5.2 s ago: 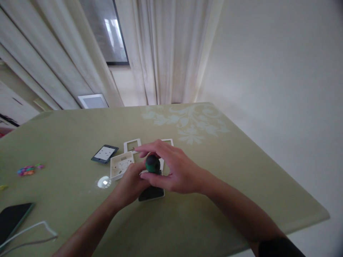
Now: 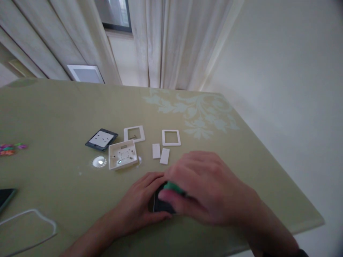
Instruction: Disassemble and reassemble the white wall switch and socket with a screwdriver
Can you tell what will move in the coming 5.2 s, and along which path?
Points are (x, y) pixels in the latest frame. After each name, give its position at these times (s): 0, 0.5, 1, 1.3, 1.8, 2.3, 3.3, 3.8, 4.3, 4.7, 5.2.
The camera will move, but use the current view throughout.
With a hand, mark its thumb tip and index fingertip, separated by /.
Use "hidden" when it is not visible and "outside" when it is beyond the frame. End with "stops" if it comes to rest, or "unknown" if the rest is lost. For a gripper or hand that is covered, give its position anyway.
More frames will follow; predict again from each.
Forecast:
green and black screwdriver: (173, 189) (170, 193) (166, 173) (167, 177) (164, 191) (162, 186) (162, 184) (187, 167) (195, 159) (219, 145) (179, 157)
black switch module: hidden hidden (164, 200) (164, 198) (164, 198) (164, 198) (164, 198) (166, 199) (164, 199) (153, 177) (144, 164)
right hand: (161, 199)/(169, 193) (164, 206)/(157, 198) (168, 203)/(142, 194) (161, 202)/(140, 194) (156, 196)/(136, 180) (155, 198)/(136, 175) (152, 203)/(135, 169) (169, 184)/(166, 143) (177, 168)/(183, 130) (208, 138)/(204, 119) (148, 191)/(144, 147)

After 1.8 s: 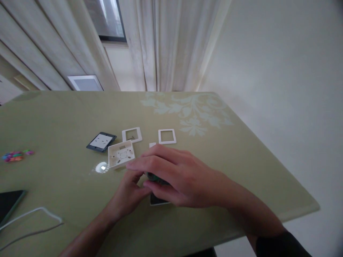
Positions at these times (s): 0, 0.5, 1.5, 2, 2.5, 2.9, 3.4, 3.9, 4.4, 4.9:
green and black screwdriver: (154, 177) (153, 173) (152, 172) (170, 152) (176, 145) (197, 133) (169, 149) (155, 158) (156, 161) (157, 161)
black switch module: (160, 193) (160, 193) (160, 193) (164, 193) (162, 193) (149, 172) (139, 160) (142, 164) stops
left hand: (154, 178)/(156, 175) (158, 180)/(155, 186) (158, 182)/(156, 184) (164, 207)/(167, 178) (160, 208)/(163, 177) (147, 180)/(149, 158) (128, 152)/(138, 146) (131, 155)/(140, 149) (133, 159)/(139, 149) (134, 159)/(139, 147)
right hand: (147, 181)/(129, 168) (147, 183)/(129, 165) (144, 188)/(128, 159) (156, 168)/(150, 133) (163, 155)/(164, 121) (189, 128)/(183, 112) (145, 184)/(140, 144) (147, 182)/(140, 147) (147, 183)/(143, 153) (147, 183)/(143, 153)

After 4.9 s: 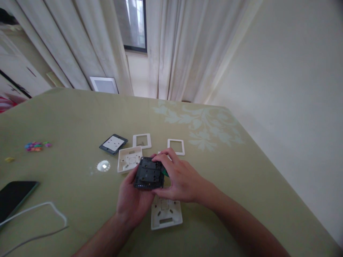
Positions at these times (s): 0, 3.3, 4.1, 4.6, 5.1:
green and black screwdriver: (165, 172) (224, 157) (228, 139) (195, 144) (190, 146)
black switch module: (150, 174) (191, 141) (205, 127) (189, 146) (182, 146)
left hand: (142, 166)/(149, 155) (169, 141)/(169, 146) unknown
right hand: (153, 194)/(152, 162) (191, 165)/(202, 130) (203, 145)/(215, 121) (190, 154)/(191, 141) (184, 149)/(185, 141)

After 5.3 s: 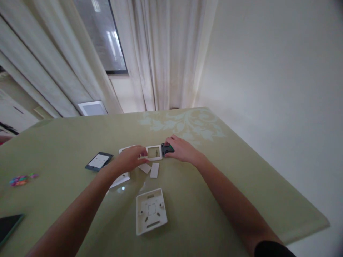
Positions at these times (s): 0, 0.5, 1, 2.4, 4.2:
green and black screwdriver: (172, 154) (160, 168) hidden (168, 188) (156, 168)
white switch back box: (151, 211) (151, 211) (155, 208) (182, 182) (182, 182)
white socket back box: (119, 178) (119, 178) (119, 178) (126, 171) (131, 165)
white switch rocker: (145, 168) (147, 174) hidden (151, 173) (151, 173)
white switch rocker: (154, 170) (158, 174) (161, 168) (159, 170) (159, 170)
left hand: (147, 160)/(147, 158) (145, 179)/(153, 168) (157, 174)/(163, 170) (134, 175)/(138, 162) (140, 173)/(139, 161)
right hand: (165, 157)/(165, 148) (159, 177)/(156, 167) (166, 228)/(166, 220) (166, 159)/(163, 161) (162, 160)/(159, 158)

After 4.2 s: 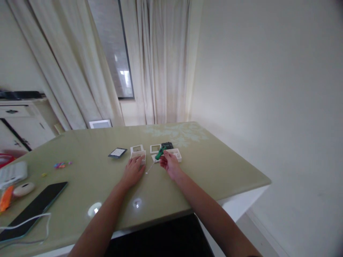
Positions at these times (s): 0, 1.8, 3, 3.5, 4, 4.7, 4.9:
green and black screwdriver: (158, 156) (165, 159) (168, 157) (168, 157) (168, 157) (181, 142) (176, 143)
white socket back box: (138, 158) (140, 158) (151, 182) stops
gray and white socket module: (117, 153) (117, 153) (127, 149) (131, 149) (133, 151) (154, 177) (152, 175)
left hand: (144, 165)/(144, 156) (146, 164)/(144, 161) (125, 153)/(120, 148) (132, 154)/(130, 149) (136, 151)/(134, 147) (158, 189)/(159, 170) (156, 186)/(156, 170)

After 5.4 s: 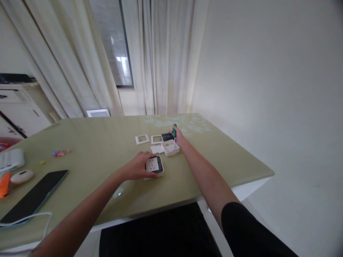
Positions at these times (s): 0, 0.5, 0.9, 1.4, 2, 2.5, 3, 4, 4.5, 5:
green and black screwdriver: (174, 133) (174, 135) (182, 138) (182, 140) (174, 148) (170, 163) (169, 163) (169, 162) (169, 160) (169, 159)
white socket back box: (154, 175) (154, 175) (154, 175) (154, 175) (160, 166) (160, 167) (159, 167) (157, 170) stops
white square cover frame: (142, 138) (142, 138) (143, 138) (139, 153) (140, 159) stops
left hand: (157, 176)/(158, 158) (153, 151)/(152, 148) (147, 140)/(145, 135) (143, 159)/(142, 150) (157, 183)/(159, 160) (158, 183)/(160, 159) (158, 184)/(159, 158) (152, 186)/(155, 160) (150, 178)/(149, 156) (140, 163)/(140, 154)
right hand: (171, 125)/(170, 127) (171, 126)/(169, 128) (179, 129)/(176, 130) (178, 130)/(175, 132) (170, 154)/(171, 151) (169, 175)/(161, 162) (171, 178)/(158, 160) (169, 176)/(158, 162) (167, 174)/(159, 161) (164, 169)/(160, 162)

